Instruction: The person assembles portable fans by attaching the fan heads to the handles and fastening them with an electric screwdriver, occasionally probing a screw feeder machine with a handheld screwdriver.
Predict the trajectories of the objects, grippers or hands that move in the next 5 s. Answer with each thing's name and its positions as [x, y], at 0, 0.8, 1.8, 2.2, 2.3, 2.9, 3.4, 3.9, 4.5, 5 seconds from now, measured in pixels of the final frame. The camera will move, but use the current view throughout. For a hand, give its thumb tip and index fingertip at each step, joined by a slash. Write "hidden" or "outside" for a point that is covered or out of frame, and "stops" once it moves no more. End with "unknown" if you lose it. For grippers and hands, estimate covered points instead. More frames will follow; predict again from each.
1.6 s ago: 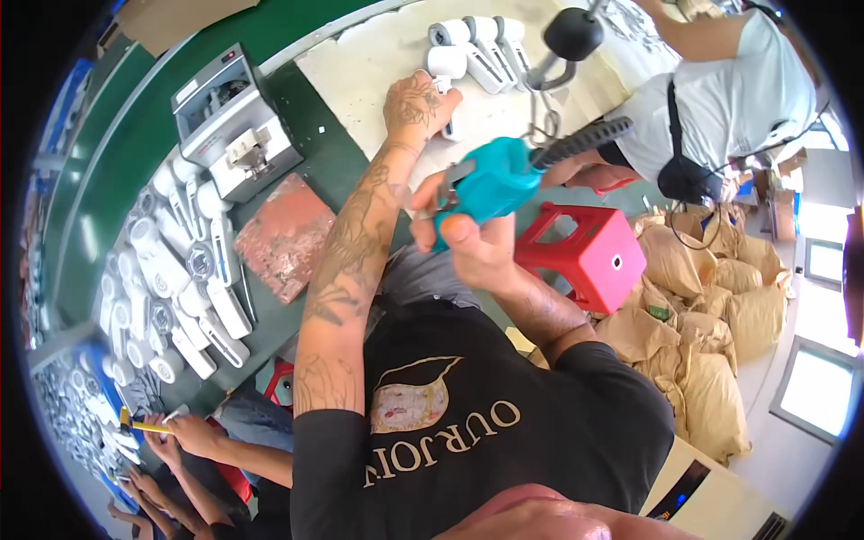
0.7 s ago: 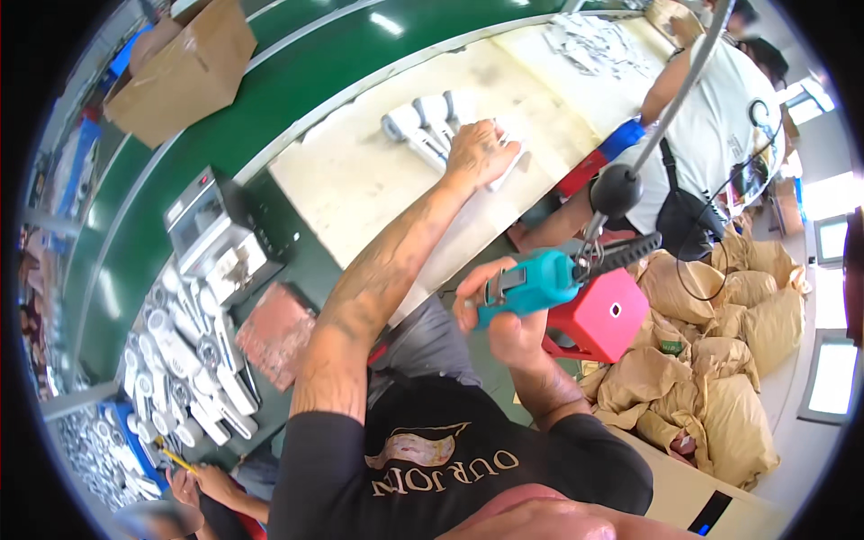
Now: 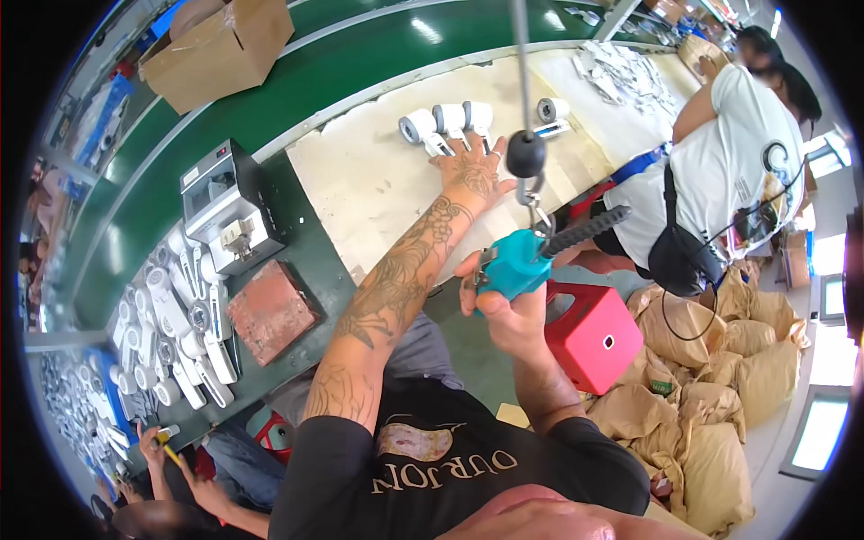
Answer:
teal electric screwdriver: [514, 265] [484, 263] [450, 223] [425, 252] [406, 252] [218, 199] [222, 194] [333, 219] [320, 234] [301, 231]
green-handled screwdriver: [235, 348] [235, 348] [235, 348] [235, 348] [235, 348] [235, 348] [235, 348] [235, 348] [237, 327] [239, 363]
white portable fan: [424, 134] [371, 188] [371, 188] [344, 197] [331, 219] [285, 291] [288, 276] [321, 192] [332, 177] [332, 177]
white portable fan: [451, 126] [385, 197] stops
white portable fan: [479, 124] [425, 185] stops
left hand: [513, 187]/[498, 143] [516, 163]/[506, 140] [378, 194]/[352, 187] [349, 216]/[338, 206] [338, 240]/[326, 229] [298, 299]/[282, 274] [296, 293]/[279, 270] [341, 244]/[332, 224] [246, 358]/[243, 360] [232, 390]/[232, 391]
right hand: [489, 299]/[470, 263] [445, 292]/[447, 261] [413, 256]/[416, 234] [400, 268]/[407, 246] [390, 268]/[397, 247] [201, 217]/[212, 210] [209, 208]/[226, 195] [353, 212]/[363, 185] [323, 248]/[328, 218] [311, 257]/[322, 217]

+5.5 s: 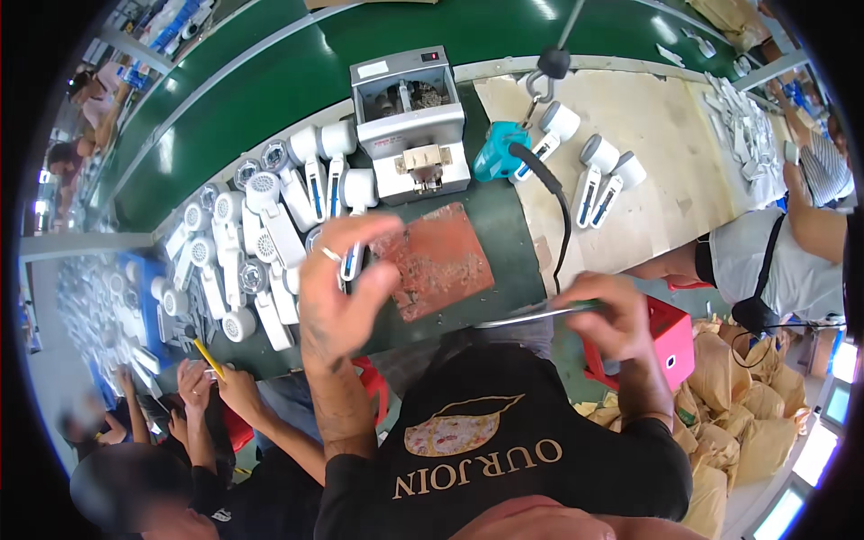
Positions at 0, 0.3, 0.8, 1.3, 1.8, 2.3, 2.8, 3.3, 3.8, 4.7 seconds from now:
green-handled screwdriver: [547, 313] [612, 125] [549, 54] [513, 35] [485, 53] [464, 69] [474, 60] [504, 35] [545, 21] [569, 21]
left hand: [396, 268]/[395, 224] [440, 122]/[428, 49] [444, 148]/[434, 56] [454, 147]/[427, 60] [457, 149]/[426, 60] [455, 148]/[427, 60] [459, 145]/[427, 60] [417, 104]/[409, 72] [447, 56]/[449, 43] [390, 28]/[379, 30]
right hand: [573, 319]/[561, 298] [625, 150]/[607, 137] [562, 69]/[555, 45] [545, 55]/[525, 39] [497, 69]/[480, 47] [476, 82]/[461, 61] [489, 74]/[475, 52] [519, 29]/[515, 35] [562, 13]/[554, 20] [550, 23]/[525, 24]

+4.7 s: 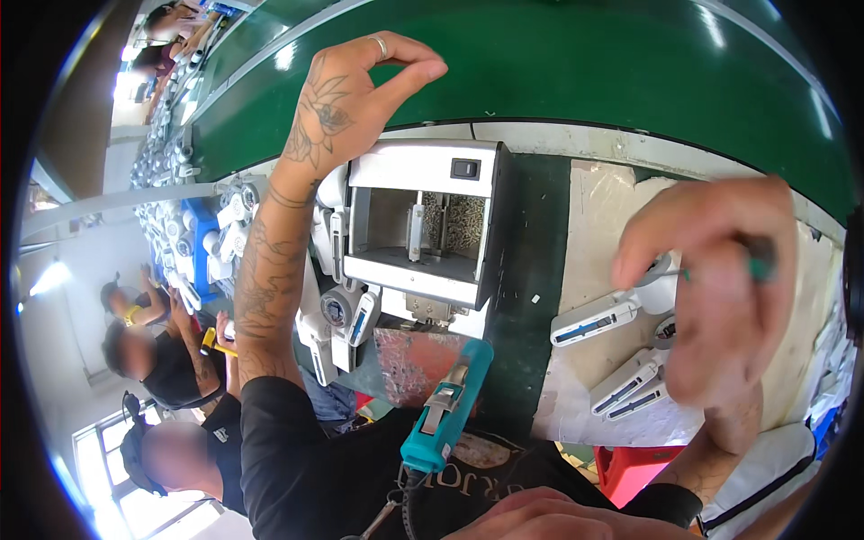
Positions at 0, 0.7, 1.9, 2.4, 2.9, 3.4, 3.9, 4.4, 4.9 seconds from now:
green-handled screwdriver: [729, 265] [583, 259] [565, 435] [499, 336] stops
left hand: [436, 65]/[426, 61] [417, 166]/[411, 155] [394, 366]/[396, 352] [444, 393]/[431, 366] [443, 396]/[428, 375] [443, 392]/[429, 373] [448, 392]/[436, 371] [447, 391]/[432, 372] [444, 399]/[429, 381]
right hand: [684, 250]/[639, 205] [588, 259]/[538, 179] [552, 475]/[556, 463] [496, 505]/[496, 500] unknown

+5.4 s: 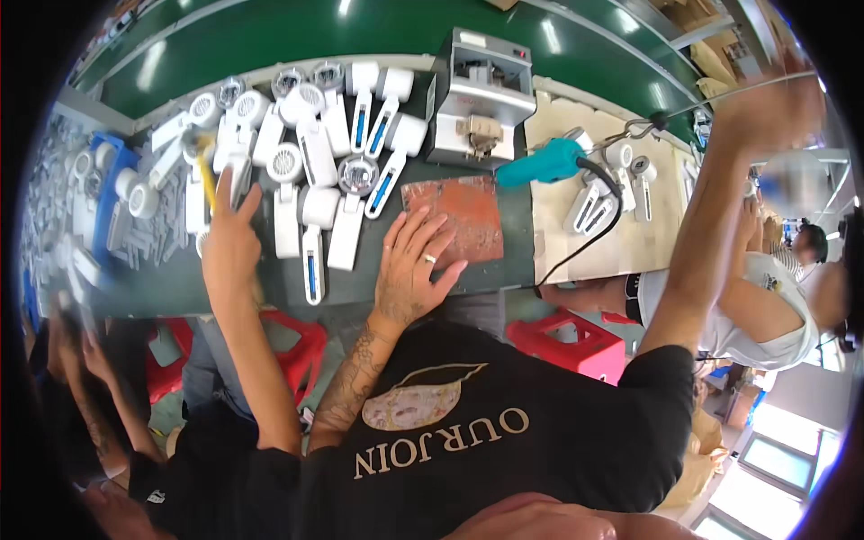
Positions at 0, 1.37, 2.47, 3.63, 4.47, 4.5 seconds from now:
teal electric screwdriver: [543, 163] [628, 267] [552, 111] [571, 156] [591, 154] [593, 166]
white portable fan: [576, 140] [562, 195] [494, 209] stops
left hand: [459, 261]/[451, 232] [541, 214]/[537, 191] [497, 223]/[487, 194] [492, 221]/[484, 192] [486, 215]/[487, 191] [487, 216]/[488, 192]
right hand: [802, 186]/[800, 137] [600, 263]/[585, 247] [515, 102]/[500, 100] [539, 147]/[523, 159] [548, 134]/[519, 129] [562, 150]/[528, 140]

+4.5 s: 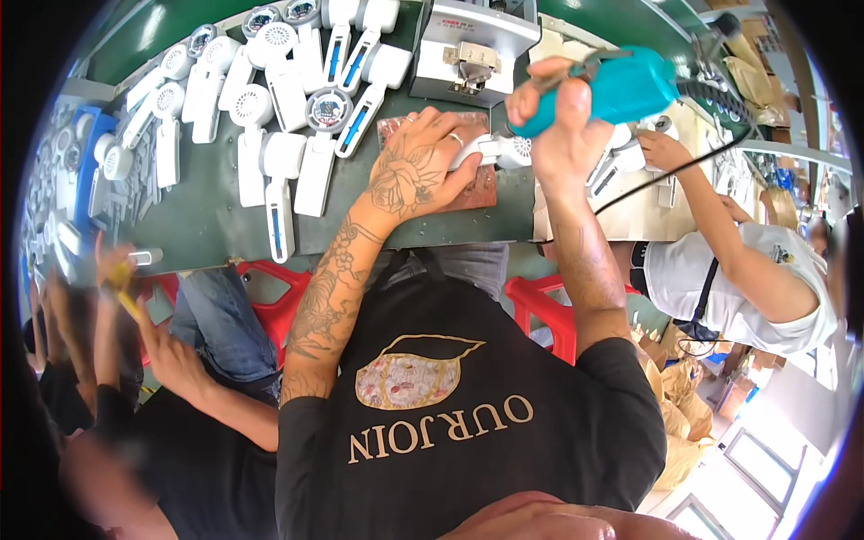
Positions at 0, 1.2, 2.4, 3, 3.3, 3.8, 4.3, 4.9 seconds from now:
teal electric screwdriver: [603, 89] [637, 221] [631, 267] [662, 200] [604, 59] [548, 28] [588, 95] [577, 74]
white portable fan: [491, 151] [467, 160] [573, 101] stops
white portable fan: [602, 162] [602, 162] [575, 93] [501, 158] [494, 154] [481, 151] [488, 152] [490, 149]
left hand: [476, 158]/[479, 131] [439, 193]/[436, 165] [532, 113]/[541, 96] [481, 174]/[475, 157] [483, 163]/[470, 141] [483, 167]/[471, 135] stops
right hand: [563, 74]/[523, 68] [654, 230]/[587, 184] [619, 287]/[582, 233] [667, 215]/[602, 153] [586, 47]/[535, 31] [508, 23]/[489, 32] [557, 84]/[525, 76] [548, 61]/[522, 64]

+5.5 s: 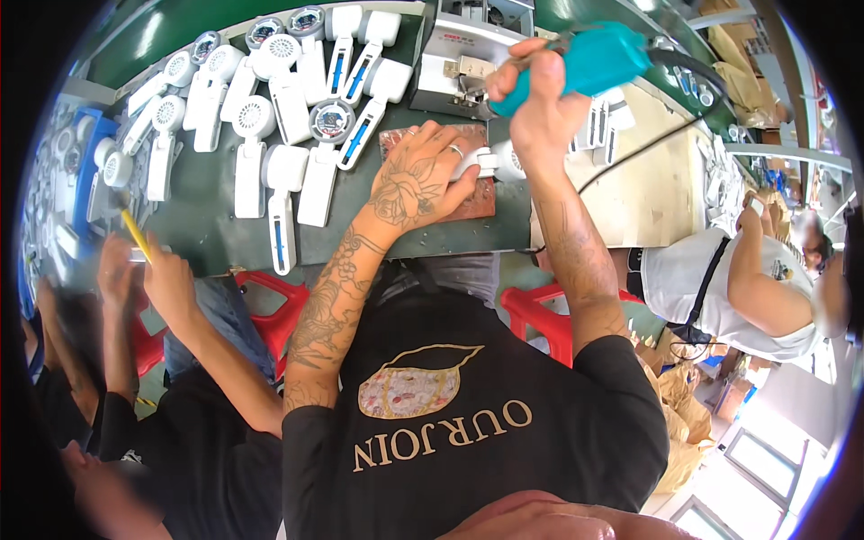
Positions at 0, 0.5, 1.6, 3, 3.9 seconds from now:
teal electric screwdriver: [581, 65] [590, 133] [632, 255] [564, 33] [591, 97]
white portable fan: [487, 162] [488, 162] [254, 164] stops
white portable fan: [597, 121] [597, 121] [597, 121] [495, 154] [491, 156]
left hand: [475, 171]/[468, 149] [473, 172]/[476, 146] [486, 120]/[470, 93] [486, 166]/[478, 136] [489, 173]/[466, 144]
right hand: [546, 50]/[517, 52] [563, 129]/[530, 116] [634, 273]/[594, 224] [523, 21]/[502, 25] [553, 84]/[533, 91]

